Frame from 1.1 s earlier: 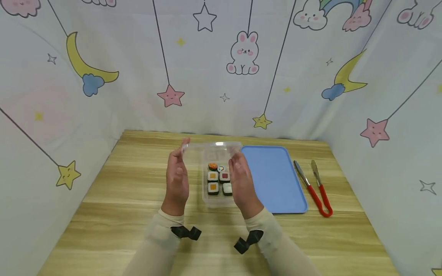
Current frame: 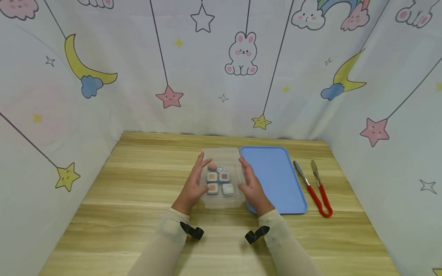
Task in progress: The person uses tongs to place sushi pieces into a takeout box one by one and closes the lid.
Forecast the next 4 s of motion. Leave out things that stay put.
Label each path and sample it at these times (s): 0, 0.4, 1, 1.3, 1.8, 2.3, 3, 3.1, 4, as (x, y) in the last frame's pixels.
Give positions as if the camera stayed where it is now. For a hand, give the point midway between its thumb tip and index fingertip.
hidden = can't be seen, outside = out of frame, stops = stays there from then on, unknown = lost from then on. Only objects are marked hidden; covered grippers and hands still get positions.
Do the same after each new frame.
left hand: (205, 173) (208, 177) (207, 174) (206, 173) (207, 172) (207, 171) (208, 172) (208, 172) (212, 153)
right hand: (236, 170) (236, 172) (236, 175) (235, 176) (235, 176) (234, 176) (234, 176) (233, 177) (225, 153)

